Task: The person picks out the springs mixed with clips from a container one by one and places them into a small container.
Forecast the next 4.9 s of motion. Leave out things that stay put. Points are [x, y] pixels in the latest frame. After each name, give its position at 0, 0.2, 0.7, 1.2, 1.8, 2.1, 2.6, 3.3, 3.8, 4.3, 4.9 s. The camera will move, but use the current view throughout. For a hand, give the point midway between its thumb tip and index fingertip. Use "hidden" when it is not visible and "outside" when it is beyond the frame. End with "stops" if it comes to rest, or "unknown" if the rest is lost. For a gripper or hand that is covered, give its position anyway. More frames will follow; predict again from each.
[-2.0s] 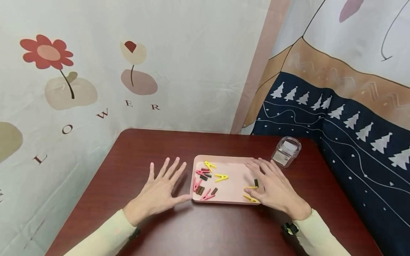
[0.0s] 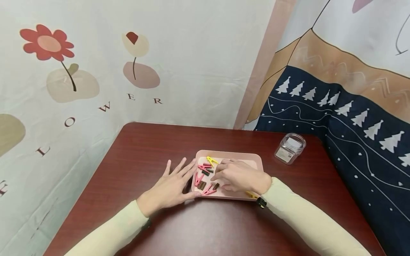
brown coil spring: [216, 187] [216, 187] [216, 187] [216, 188] [217, 184] [222, 177] [230, 170] [253, 155] [271, 146] [286, 139] [291, 138]
right hand: [211, 186] [210, 187] [211, 188] [210, 189] [212, 187] [217, 182] [224, 175] [247, 157] [266, 147] [283, 139] [288, 139]

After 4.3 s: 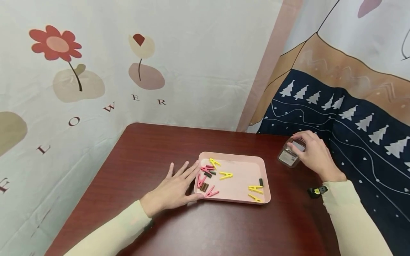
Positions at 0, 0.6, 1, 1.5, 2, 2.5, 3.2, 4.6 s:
right hand: [286, 142] [291, 142] [291, 143] [291, 142] [292, 141] [291, 141] [271, 147] [215, 175]

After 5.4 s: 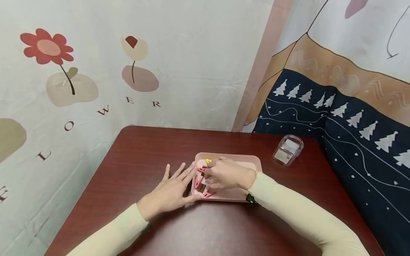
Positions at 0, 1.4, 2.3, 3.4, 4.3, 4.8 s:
brown coil spring: [202, 188] [203, 185] [224, 164] [259, 146] [284, 139] hidden
right hand: [202, 184] [203, 185] [220, 167] [255, 148] [282, 140] [286, 141]

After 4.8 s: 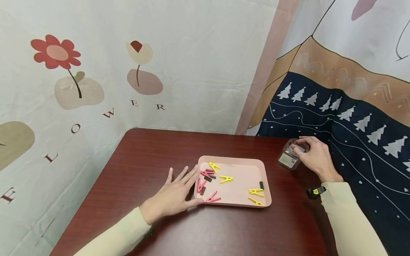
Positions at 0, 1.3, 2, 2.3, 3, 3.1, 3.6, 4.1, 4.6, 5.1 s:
right hand: [291, 145] [290, 143] [288, 143] [282, 145] [265, 155] [264, 158] [257, 170] [256, 180] [256, 189] [253, 184]

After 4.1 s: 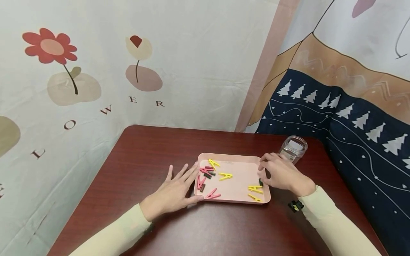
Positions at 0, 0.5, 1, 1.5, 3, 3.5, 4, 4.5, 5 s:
dark green coil spring: [261, 182] [260, 181] [259, 179] [259, 178] [265, 154] [276, 149] [288, 144] [295, 145] [295, 145]
yellow plastic clip: [256, 188] [256, 188] [253, 182] stops
right hand: [255, 178] [255, 186] [253, 182] [254, 183] [261, 156] [273, 150] [285, 146] [293, 143] [293, 143]

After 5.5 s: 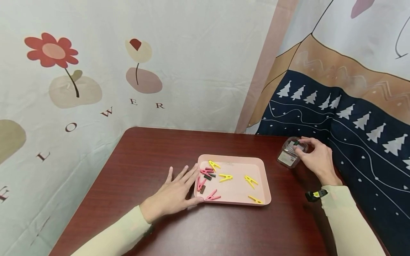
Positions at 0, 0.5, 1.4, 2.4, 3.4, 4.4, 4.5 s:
right hand: [293, 144] [293, 143] [291, 143] [259, 150] [227, 170] [206, 183] [205, 183]

